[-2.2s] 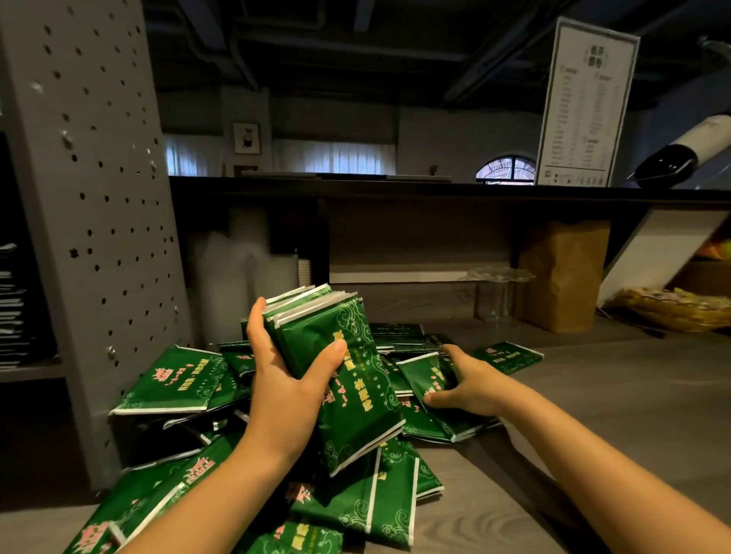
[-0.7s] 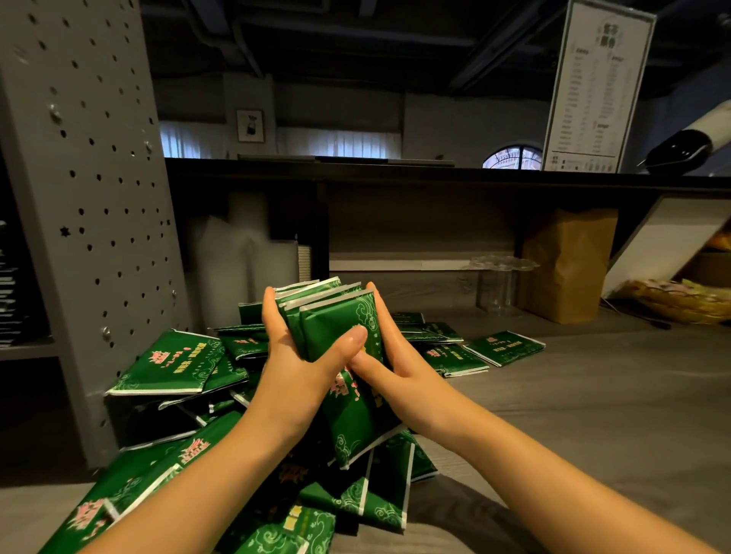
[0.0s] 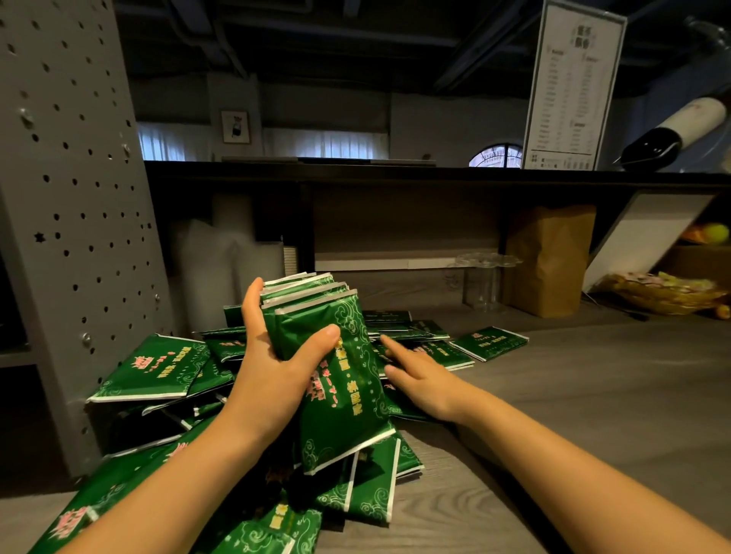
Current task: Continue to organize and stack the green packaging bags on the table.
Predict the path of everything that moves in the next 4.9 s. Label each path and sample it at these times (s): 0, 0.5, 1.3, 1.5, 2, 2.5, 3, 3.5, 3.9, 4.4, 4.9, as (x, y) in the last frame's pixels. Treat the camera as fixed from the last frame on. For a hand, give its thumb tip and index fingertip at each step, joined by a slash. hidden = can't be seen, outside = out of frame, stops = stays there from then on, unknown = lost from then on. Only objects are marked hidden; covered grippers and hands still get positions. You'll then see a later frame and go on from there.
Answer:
thick stack of green packaging bags: (329, 368) (333, 371) (300, 354) (295, 351) (315, 359) (317, 360) (340, 367) (428, 401) (491, 453) (516, 474) (503, 455)
green packaging bag: (388, 368) (410, 370) (371, 325) (338, 348) (323, 370) hidden hidden hidden hidden hidden hidden
left hand: (333, 330)/(268, 270) (342, 337)/(273, 264) (306, 304)/(239, 271) (276, 290)/(227, 280) (331, 330)/(235, 270) (324, 335)/(250, 268) (360, 341)/(282, 265) (461, 383)/(409, 286) (538, 448)/(450, 333) (605, 524)/(434, 345) (569, 508)/(475, 376)
right hand: (384, 368)/(376, 341) (406, 375)/(428, 337) (368, 329)/(357, 294) (333, 347)/(328, 303) (323, 370)/(323, 290) (392, 332)/(376, 324) (338, 382)/(345, 282) (441, 418)/(454, 272) (490, 506)/(521, 325) (548, 527)/(530, 341) (487, 489)/(474, 380)

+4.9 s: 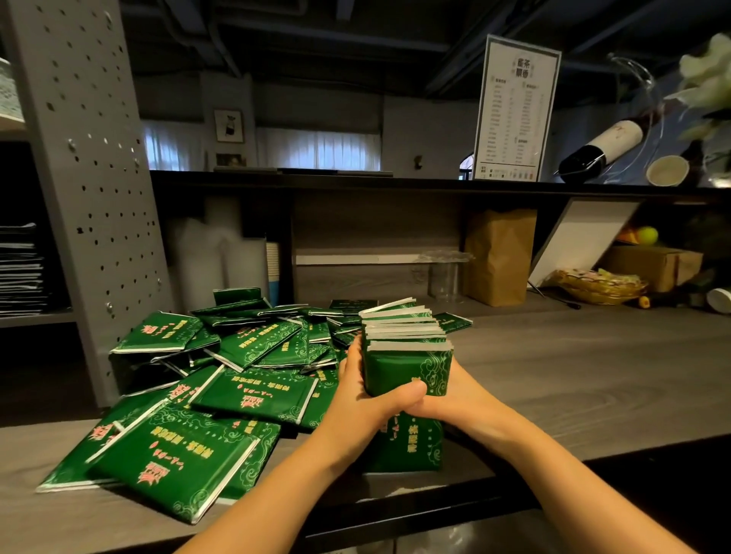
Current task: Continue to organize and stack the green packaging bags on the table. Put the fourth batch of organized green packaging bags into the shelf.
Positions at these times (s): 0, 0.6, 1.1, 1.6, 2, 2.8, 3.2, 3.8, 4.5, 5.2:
thick stack of green packaging bags: (404, 383) (410, 388) (329, 339) (160, 269) (14, 169) outside outside outside outside outside
left hand: (426, 400)/(392, 333) (428, 390)/(365, 319) (309, 339)/(301, 288) (56, 281)/(44, 211) outside outside outside outside outside (31, 211)/(68, 192)
right hand: (389, 402)/(398, 339) (389, 410)/(398, 333) (298, 340)/(304, 290) (1, 229)/(24, 243) outside outside outside outside outside (117, 202)/(110, 194)

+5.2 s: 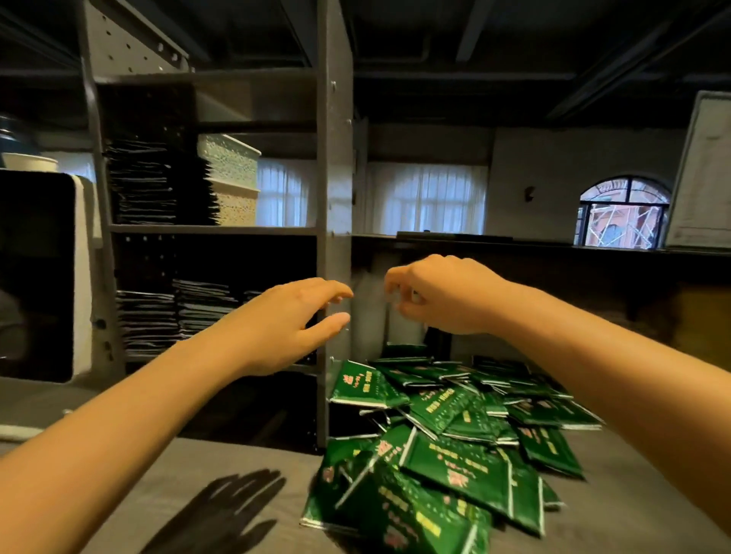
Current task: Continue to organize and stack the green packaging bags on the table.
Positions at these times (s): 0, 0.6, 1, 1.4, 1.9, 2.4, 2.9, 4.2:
small stack of green packaging bags: (548, 448) (548, 448) (548, 448) (562, 462) (580, 447) (518, 420) (453, 378) (501, 412)
green packaging bag: (457, 471) (457, 471) (457, 471) (457, 471) (457, 471) (457, 471) (462, 491) (500, 410)
left hand: (360, 318)/(363, 292) (498, 430)/(491, 398) (519, 448)/(500, 404) (521, 450)/(503, 405) (536, 434)/(514, 389) (517, 406)/(511, 372) (446, 366)/(438, 345) (493, 381)/(473, 355)
right hand: (399, 304)/(384, 291) (529, 435)/(513, 415) (532, 440)/(533, 426) (539, 457)/(547, 405) (559, 425)/(552, 379) (526, 409)/(530, 365) (479, 482)/(477, 443) (514, 420)/(521, 377)

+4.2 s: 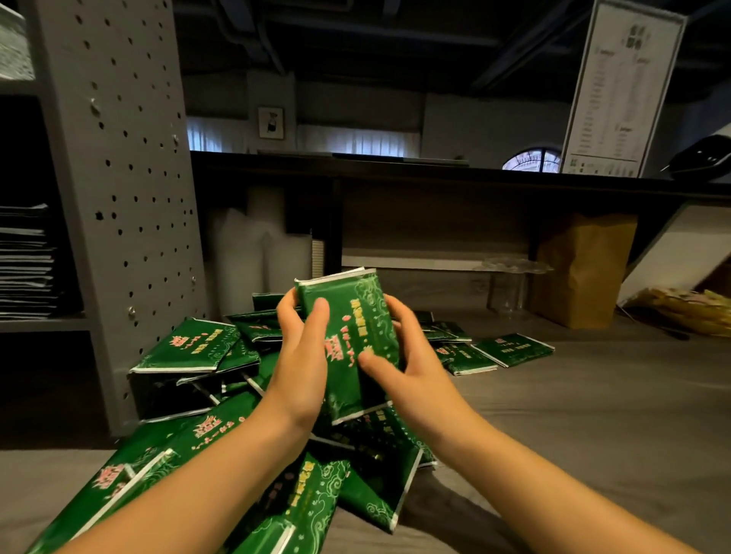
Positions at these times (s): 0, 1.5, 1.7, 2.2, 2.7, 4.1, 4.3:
small stack of green packaging bags: (343, 343) (338, 349) (330, 352) (344, 344) (309, 334) (350, 355) (345, 344)
green packaging bag: hidden (416, 335) (381, 352) hidden hidden hidden hidden
green packaging bag: (377, 480) (377, 480) (377, 480) (377, 480) (393, 462) (353, 354) hidden
left hand: (335, 305)/(314, 276) (330, 324)/(315, 285) (340, 317)/(333, 287) (337, 324)/(311, 271) (309, 317)/(279, 268) (354, 338)/(324, 291) (343, 328)/(313, 277)
right hand: (361, 352)/(368, 295) (416, 309)/(402, 308) (382, 325)/(375, 317) (373, 351)/(364, 341) (378, 447)/(369, 367) (360, 356)/(387, 297) (378, 337)/(383, 289)

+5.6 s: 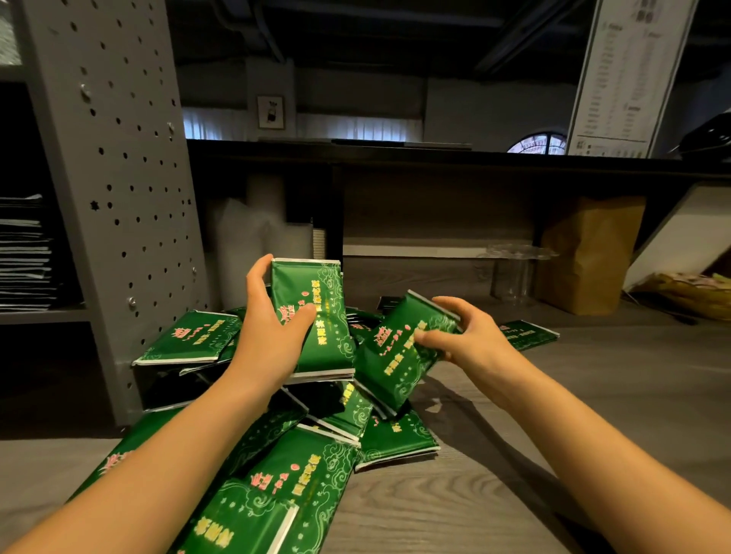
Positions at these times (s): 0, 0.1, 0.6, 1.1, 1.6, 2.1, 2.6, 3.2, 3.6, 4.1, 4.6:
small stack of green packaging bags: (312, 319) (318, 321) (351, 335) (378, 353) (310, 308) (294, 302) (290, 311) (311, 313) (338, 325) (341, 333) (345, 337)
green packaging bag: (402, 351) (422, 343) (424, 328) (380, 354) hidden hidden hidden hidden hidden hidden hidden
green packaging bag: hidden hidden hidden hidden hidden hidden hidden hidden (527, 335) (518, 335) (435, 286)
left hand: (312, 301)/(280, 250) (318, 305)/(286, 252) (351, 312)/(327, 251) (379, 327)/(339, 259) (306, 290)/(274, 238) (286, 284)/(252, 238) (283, 291)/(251, 248) (307, 295)/(279, 248) (334, 304)/(310, 251) (337, 307)/(315, 255) (340, 309)/(311, 263)
right hand: (413, 337)/(423, 305) (425, 319)/(425, 310) (422, 291)/(436, 253) (386, 309)/(412, 255) (417, 300)/(410, 298) (403, 294)/(411, 301) (385, 308)/(404, 300) (410, 330)/(421, 322) (465, 343)/(471, 332) (465, 335)/(478, 326) (459, 268)/(445, 245)

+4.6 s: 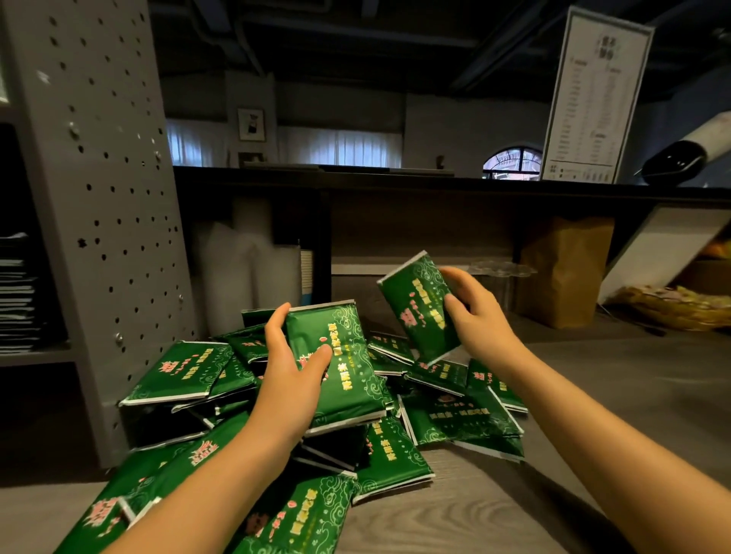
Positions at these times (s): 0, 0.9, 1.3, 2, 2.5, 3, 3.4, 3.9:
small stack of green packaging bags: (335, 366) (343, 375) (339, 370) (346, 374) (345, 375) (342, 376) (352, 385) (349, 382)
green packaging bag: (420, 308) (344, 376) hidden hidden hidden hidden hidden hidden
green packaging bag: (440, 375) (440, 375) (440, 375) (428, 390) (429, 381) (405, 351) (361, 391) hidden
left hand: (329, 338)/(299, 292) (338, 345)/(309, 301) (336, 337)/(305, 284) (338, 343)/(311, 293) (339, 343)/(312, 294) (335, 344)/(313, 307) (347, 342)/(327, 313) (354, 360)/(298, 293)
right hand: (443, 291)/(429, 269) (382, 345)/(371, 312) (441, 356)/(444, 356) (416, 396)/(422, 350) (418, 382)/(423, 316) (412, 339)/(412, 289) (368, 369)/(375, 298) (436, 338)/(435, 317)

